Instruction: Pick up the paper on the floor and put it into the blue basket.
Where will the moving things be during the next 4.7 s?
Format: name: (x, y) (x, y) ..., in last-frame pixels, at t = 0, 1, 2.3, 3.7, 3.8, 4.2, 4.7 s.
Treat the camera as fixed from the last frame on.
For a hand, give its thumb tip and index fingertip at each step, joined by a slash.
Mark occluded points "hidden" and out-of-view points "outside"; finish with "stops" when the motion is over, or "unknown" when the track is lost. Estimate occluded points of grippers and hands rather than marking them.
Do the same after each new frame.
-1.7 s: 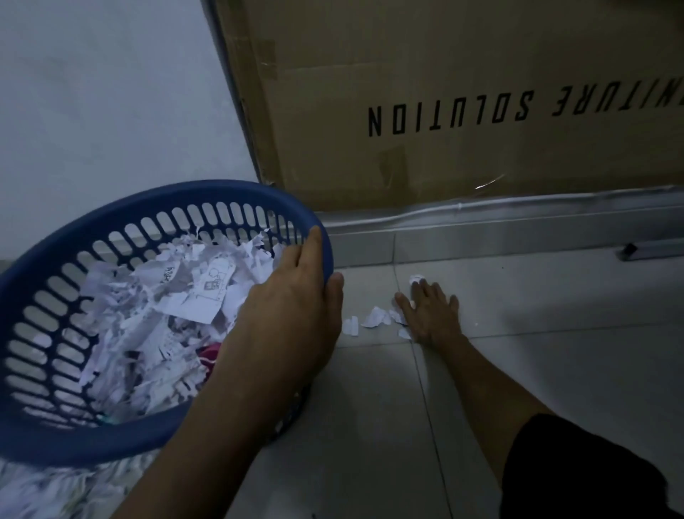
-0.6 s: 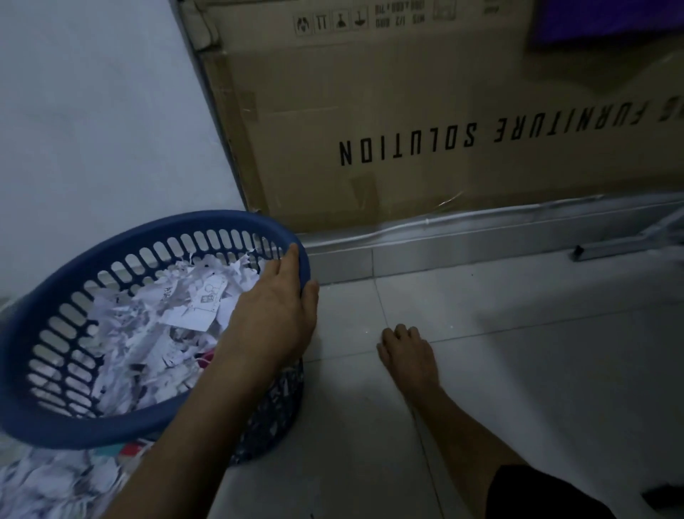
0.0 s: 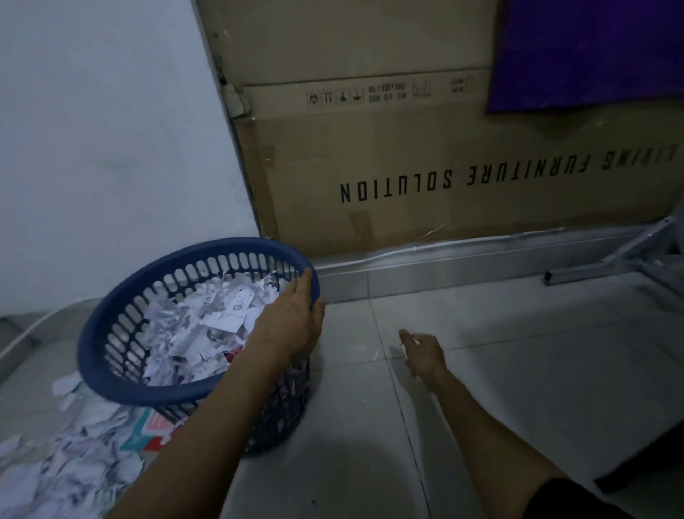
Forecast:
blue plastic basket: (203, 337) (210, 342) (219, 337) (217, 336) (216, 338) (205, 351) (210, 362)
left hand: (320, 297)/(305, 267) (322, 319)/(298, 329) (329, 315)/(305, 329) (327, 313)/(302, 321) (326, 313)/(300, 321) (293, 343)/(265, 355) (192, 366)/(190, 384)
right hand: (400, 331)/(404, 353) (347, 260)/(338, 271) (360, 404)/(366, 391) (366, 392)/(368, 399) (365, 377)/(363, 387) (282, 271)/(280, 278) (227, 363)/(253, 334)

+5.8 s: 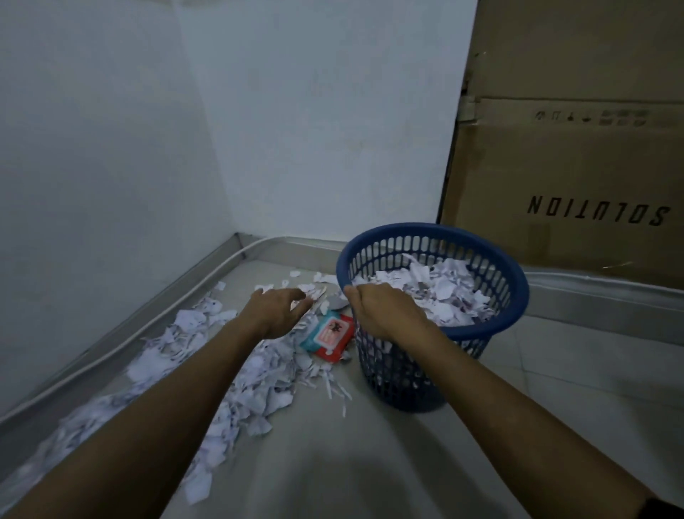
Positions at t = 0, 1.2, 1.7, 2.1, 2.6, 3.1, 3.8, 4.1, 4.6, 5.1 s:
blue plastic basket: (430, 308) (406, 290) (427, 302) (441, 306) (450, 308) (456, 296) (449, 276) (446, 274) (451, 280) (476, 302)
red and teal wipes packet: (330, 335) (330, 335) (330, 335) (330, 335) (330, 335) (330, 335) (337, 332) (335, 335) (328, 293) (430, 233)
handful of shredded paper with yellow mark: hidden (279, 383) (272, 325) (307, 230) (450, 209) (436, 265) hidden hidden hidden hidden
left hand: (310, 298)/(302, 294) (281, 386)/(270, 371) (274, 327)/(264, 323) (311, 237)/(305, 230) (446, 217)/(430, 211) (389, 227)/(393, 224) (336, 335)/(322, 323) (338, 341)/(317, 339) (318, 289)/(313, 299) (413, 225)/(406, 233)
right hand: (348, 285)/(358, 304) (324, 283)/(342, 299) (345, 282)/(363, 295) (380, 291)/(411, 317) (442, 287)/(448, 322) (420, 272)/(437, 315) (396, 263)/(423, 287) (399, 264)/(427, 291) (396, 274)/(427, 307) (481, 280)/(488, 312)

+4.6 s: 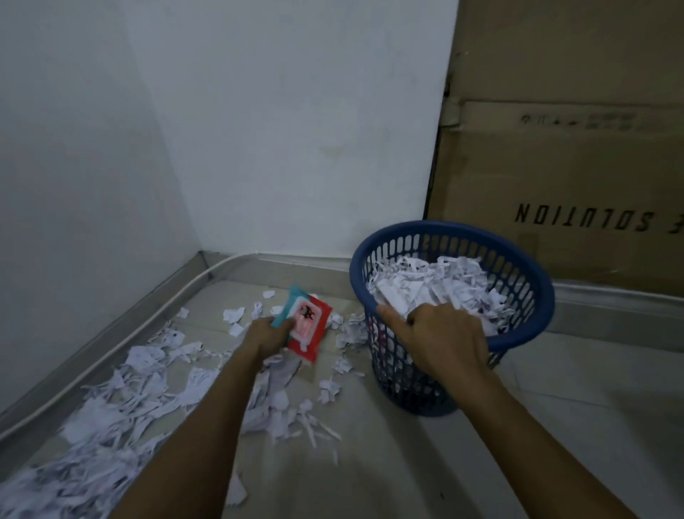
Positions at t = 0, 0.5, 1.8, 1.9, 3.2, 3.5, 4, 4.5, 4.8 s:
blue plastic basket: (447, 308) (478, 336) (487, 313) (482, 313) (521, 287) (517, 282) (535, 296) (557, 332) (571, 336)
red and teal wipes packet: (303, 322) (414, 252) (518, 300) stops
small bunch of white paper scraps: hidden hidden hidden hidden (387, 317) (379, 320) (372, 337) (409, 248) (525, 230)
left hand: (292, 319)/(287, 330) (399, 246)/(391, 253) (401, 282)/(386, 262) (393, 277)/(378, 256) (398, 327)/(377, 299) (393, 335)/(380, 320) (379, 334)/(373, 342) (414, 251)/(407, 263) (533, 232)/(516, 246)
right hand: (383, 305)/(420, 339) (483, 309)/(492, 346) (431, 294)/(452, 322) (422, 300)/(447, 323) (451, 265)/(475, 294) (447, 263)/(471, 290) (452, 261)/(474, 288) (460, 294)/(485, 324) (490, 305)/(511, 340)

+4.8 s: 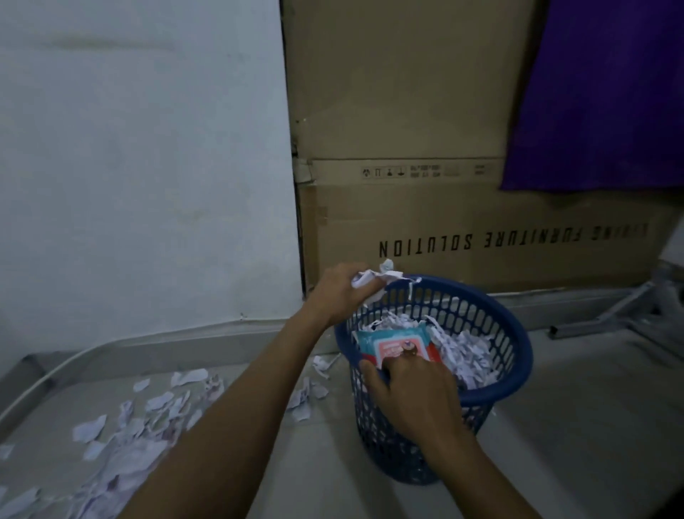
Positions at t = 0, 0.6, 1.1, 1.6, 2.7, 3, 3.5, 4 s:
blue plastic basket: (430, 366) (437, 367) (441, 349) (442, 332) (443, 330) (452, 340) (479, 359) (485, 347)
small bunch of white paper scraps: (376, 278) (418, 344) hidden hidden hidden hidden hidden hidden
bunch of torn white paper pieces: (305, 398) (305, 398) (305, 398) (305, 398) (304, 397) (289, 352) (411, 267) (463, 325)
left hand: (385, 276)/(377, 289) (378, 292)/(382, 291) (289, 367)/(285, 361) (320, 398)/(295, 373) (309, 392)/(303, 406) (295, 355)/(288, 364) (417, 270)/(405, 281) (422, 267)/(414, 273)
right hand: (362, 355)/(388, 381) (368, 357)/(393, 380) (360, 316)/(384, 332) (372, 306)/(396, 320) (372, 308)/(395, 321) (381, 315)/(400, 330) (403, 352)/(421, 367) (405, 331)/(422, 346)

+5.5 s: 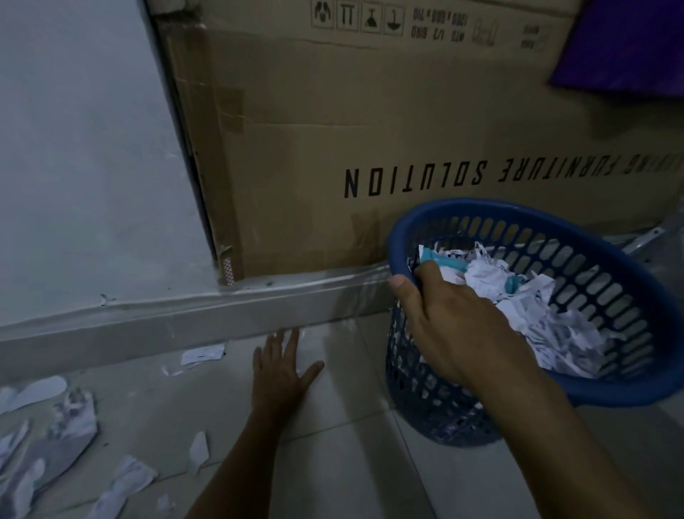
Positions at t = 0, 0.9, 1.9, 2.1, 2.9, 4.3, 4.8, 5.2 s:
blue plastic basket: (529, 319) (516, 326) (479, 408) (466, 400) (386, 380) (392, 432) (389, 425) (375, 442)
left hand: (321, 361)/(295, 327) (273, 363)/(250, 397) (337, 230)/(348, 231) (237, 260)/(241, 274) (202, 375)/(202, 348) (301, 287)/(306, 271) (158, 414)/(154, 395) outside/(123, 475)
right hand: (399, 276)/(410, 280) (403, 313)/(405, 308) (294, 379)/(316, 358) (274, 352)/(299, 340) (234, 337)/(269, 345) (153, 464)/(203, 424) (153, 416)/(198, 388) (155, 420)/(199, 401)

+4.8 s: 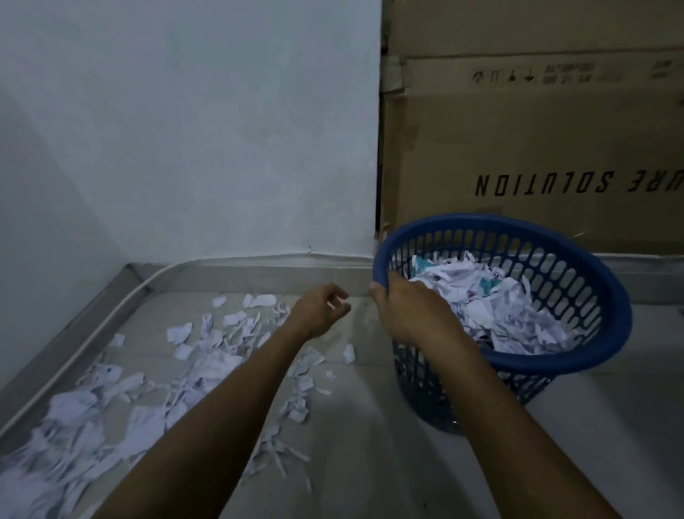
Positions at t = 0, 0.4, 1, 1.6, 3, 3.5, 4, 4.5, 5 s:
blue plastic basket: (494, 316) (485, 314) (468, 305) (487, 314) (486, 326) (477, 315) (466, 307) (405, 314) (375, 316)
small clump of white paper scraps: (302, 375) (302, 375) (321, 368) (307, 323) hidden hidden hidden hidden hidden
single small white paper scrap: (348, 354) (348, 354) (348, 354) (348, 354) (348, 354) (346, 355) (322, 309) (287, 238) hidden
left hand: (348, 306)/(343, 299) (339, 392)/(312, 348) (332, 365)/(324, 368) (317, 318)/(310, 332) (380, 202)/(395, 210) (345, 363)/(342, 342) (340, 361)/(335, 367) (277, 235)/(278, 253) (272, 259)/(273, 253)
right hand: (373, 279)/(383, 283) (374, 281)/(384, 288) (373, 280)/(385, 294) (373, 281)/(384, 294) (366, 295)/(377, 305) (367, 288)/(378, 302) (369, 300)/(382, 317) (346, 345)/(347, 336) (301, 329)/(311, 324)

